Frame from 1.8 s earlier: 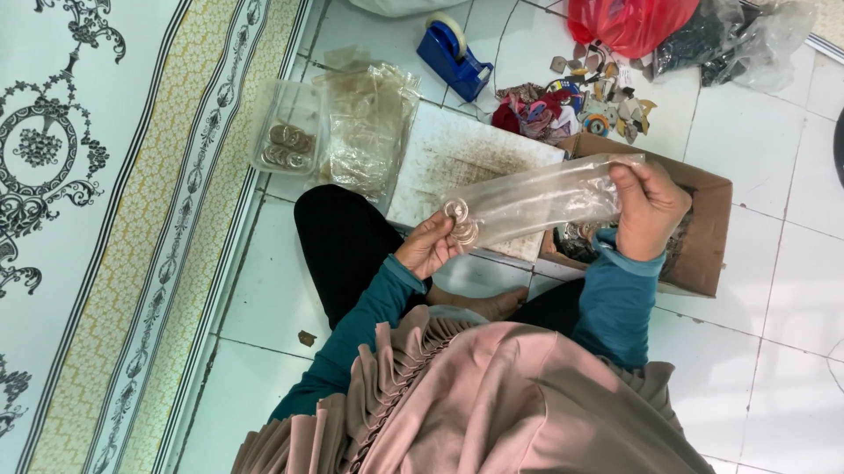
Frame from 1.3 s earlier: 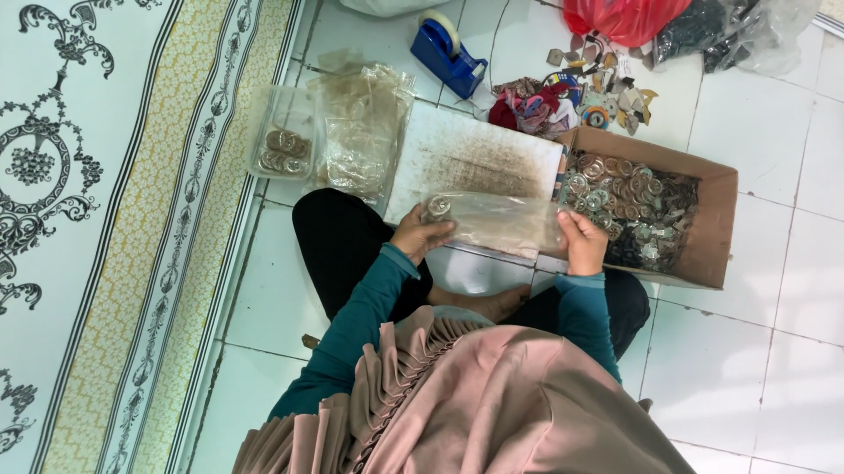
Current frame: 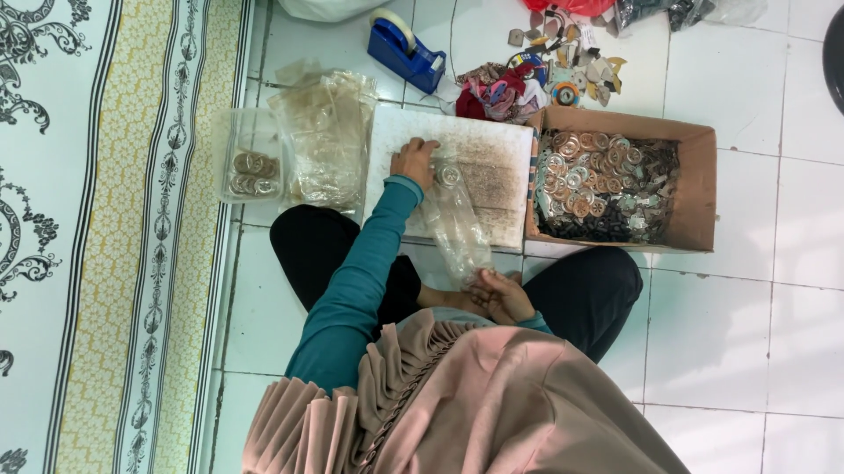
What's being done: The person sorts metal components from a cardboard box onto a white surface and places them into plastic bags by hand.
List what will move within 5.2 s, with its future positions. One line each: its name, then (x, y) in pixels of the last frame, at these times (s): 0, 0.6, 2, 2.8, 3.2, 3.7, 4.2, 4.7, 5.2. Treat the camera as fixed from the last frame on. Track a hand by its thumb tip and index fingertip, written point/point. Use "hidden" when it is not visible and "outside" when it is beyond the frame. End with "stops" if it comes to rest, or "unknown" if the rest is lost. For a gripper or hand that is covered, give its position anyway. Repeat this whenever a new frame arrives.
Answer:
clear plastic bag with metal rings: (459, 221) (444, 220) (436, 216) stops
left hand: (431, 170)/(436, 144) (427, 219)/(432, 203) (409, 201)/(411, 188) (416, 207)/(415, 187) (414, 208)/(412, 186) (415, 208)/(413, 184) (420, 217)/(427, 178) (418, 218)/(423, 182) (417, 220)/(422, 185)
right hand: (480, 268)/(480, 274) (454, 207)/(453, 192) (440, 211)/(444, 190) (433, 169)/(459, 156) (438, 168)/(451, 162) (448, 165)/(452, 158) (453, 171)/(454, 164) (452, 188)/(446, 182) (439, 193)/(431, 183)

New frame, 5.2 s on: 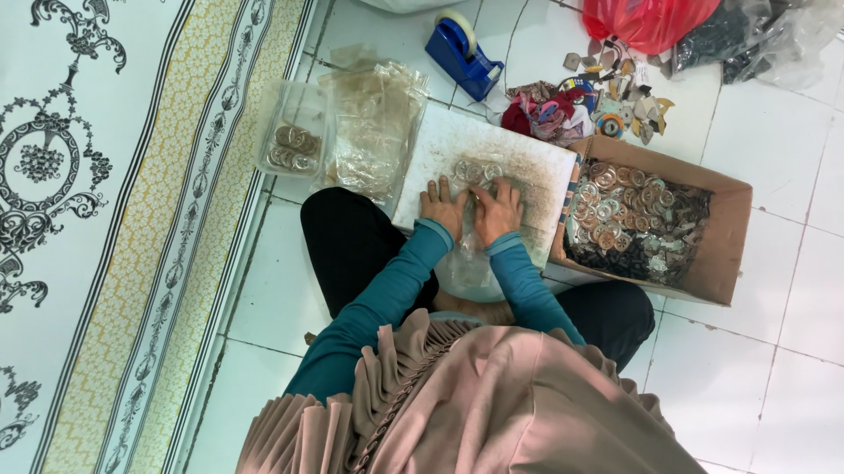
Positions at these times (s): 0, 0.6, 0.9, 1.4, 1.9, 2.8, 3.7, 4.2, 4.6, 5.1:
clear plastic bag with metal rings: (471, 220) (477, 218) (479, 215) (483, 208) (473, 212) (472, 213) (481, 209) (487, 215) (491, 214) (493, 198)
left hand: (452, 224)/(463, 190) (461, 210)/(468, 185) (459, 210)/(473, 177) (467, 201)/(477, 174) (451, 215)/(453, 182) (460, 212)/(463, 177) (458, 233)/(475, 218) (456, 242)/(477, 235) (465, 252)/(482, 242) (474, 220)/(477, 214)
right hand: (479, 202)/(473, 190) (491, 196)/(495, 182) (488, 199)/(496, 173) (489, 197)/(491, 172) (478, 190)/(483, 163) (481, 198)/(492, 168) (484, 227)/(483, 203) (508, 265)/(503, 237) (504, 256)/(494, 235) (513, 228)/(512, 228)

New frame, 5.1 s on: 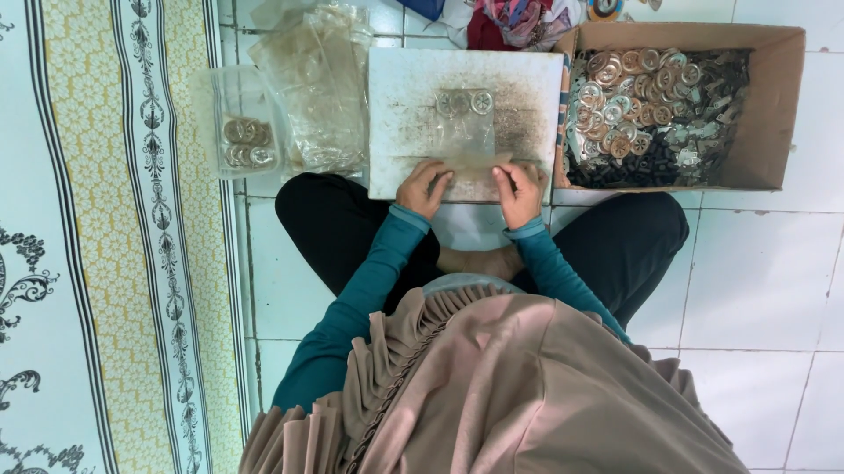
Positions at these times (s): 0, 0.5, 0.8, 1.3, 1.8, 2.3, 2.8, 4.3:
clear plastic bag with metal rings: (466, 142) (466, 133) (467, 133) (471, 123) (472, 119) (471, 119) (464, 123) (457, 126)
left hand: (449, 175)/(451, 167) (441, 155)/(434, 131) (453, 157)/(454, 130) (489, 170)/(480, 129) (483, 173)/(482, 130) (483, 176)/(481, 133) (470, 185)/(472, 138) (448, 158)/(434, 160)
right hand: (497, 170)/(496, 170) (488, 143)/(500, 129) (486, 149)/(500, 123) (489, 146)/(490, 131) (465, 157)/(477, 123) (463, 157)/(477, 124) (455, 162)/(470, 128) (465, 160)/(475, 154)

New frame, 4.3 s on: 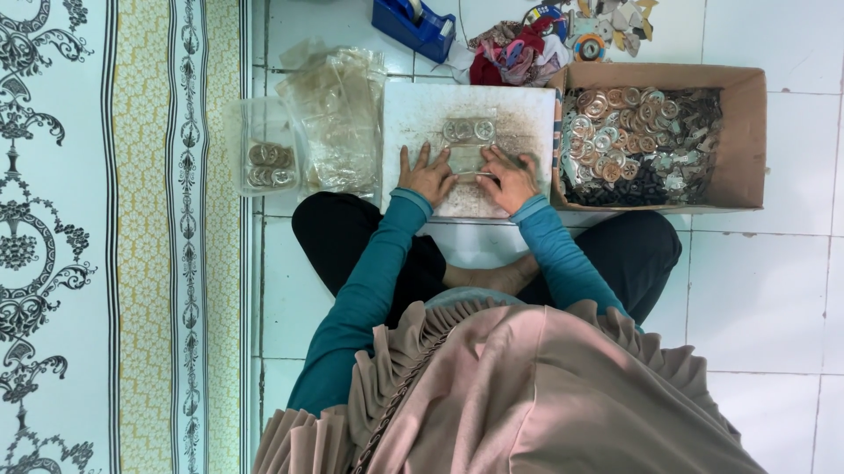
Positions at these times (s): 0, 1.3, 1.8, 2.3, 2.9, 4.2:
left hand: (458, 176)/(445, 179) (462, 181)/(457, 162) (449, 165)/(452, 157) (445, 142)/(442, 138) (451, 138)/(444, 120) (486, 165)/(487, 134)
right hand: (474, 177)/(483, 173) (478, 175)/(482, 161) (488, 160)/(484, 152) (487, 138)/(491, 134) (482, 137)/(494, 133) (491, 94)/(488, 87)

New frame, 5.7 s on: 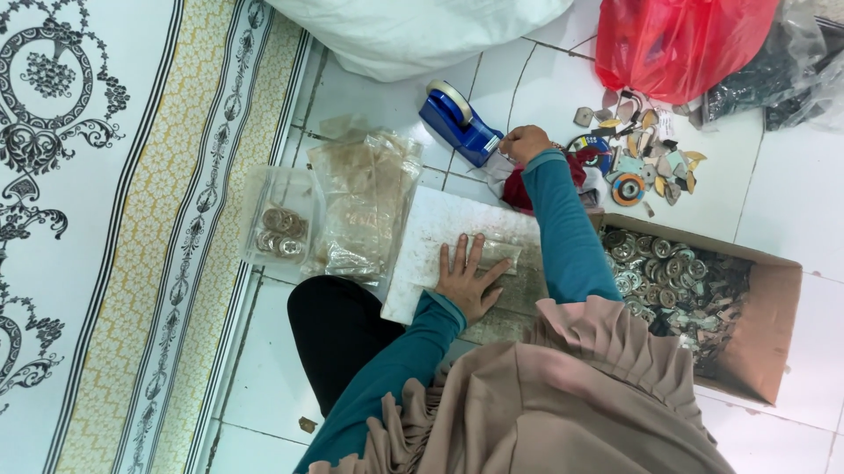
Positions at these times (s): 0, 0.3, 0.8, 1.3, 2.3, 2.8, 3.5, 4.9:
clear plastic bag with metal rings: (496, 255) (494, 254) (494, 252) (494, 251) (493, 252) (505, 256) (482, 319) (289, 225)
piece of clear tape: (496, 142) (495, 147) (511, 165) (502, 248) hidden hidden hidden hidden
left hand: (502, 289)/(512, 260) (502, 288)/(511, 259) (503, 285)/(513, 259) (508, 284)/(512, 258) (500, 288)/(508, 262) (508, 290)/(508, 272) (475, 338)/(478, 310) (276, 220)/(266, 207)
right hand: (503, 143)/(504, 140) (498, 149)/(499, 149) (506, 164)/(509, 166) (502, 242)/(508, 243) (503, 231)/(530, 225) (500, 254)/(525, 233) (494, 304)/(504, 299) (312, 236)/(307, 217)

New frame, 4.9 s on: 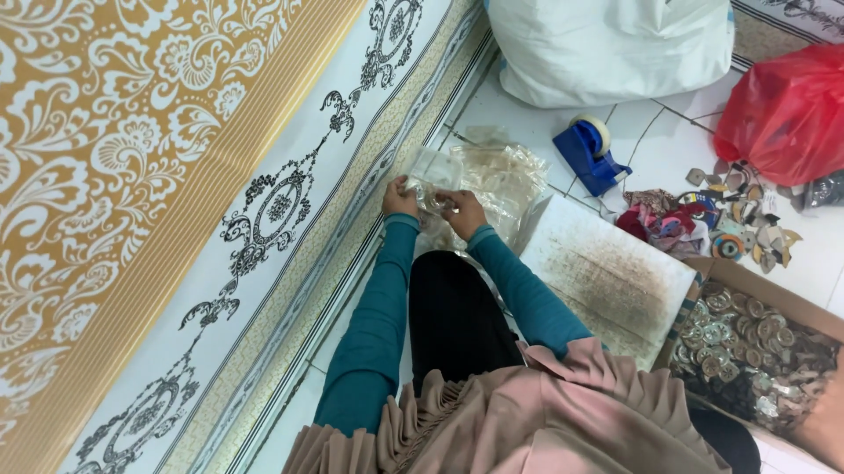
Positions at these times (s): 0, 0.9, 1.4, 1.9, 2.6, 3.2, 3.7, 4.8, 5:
clear plastic bag with metal rings: (425, 195) (423, 174) stops
round silver metal ring: hidden hidden hidden hidden hidden (696, 288) (584, 233) stops
left hand: (410, 189)/(403, 177) (561, 194)/(562, 176) (696, 290)/(710, 285) (681, 302)/(684, 300) (685, 303)/(693, 299) (694, 286)/(701, 277) (579, 229)/(578, 223) (677, 317)/(685, 313) (694, 315)/(696, 313)
right hand: (440, 210)/(439, 193) (595, 227)/(595, 213) (720, 327)/(724, 315) (741, 300)/(751, 297) (714, 304)/(738, 299) (703, 296)/(705, 295) (591, 230)/(593, 228) (711, 307)/(728, 301) (711, 306)/(719, 307)

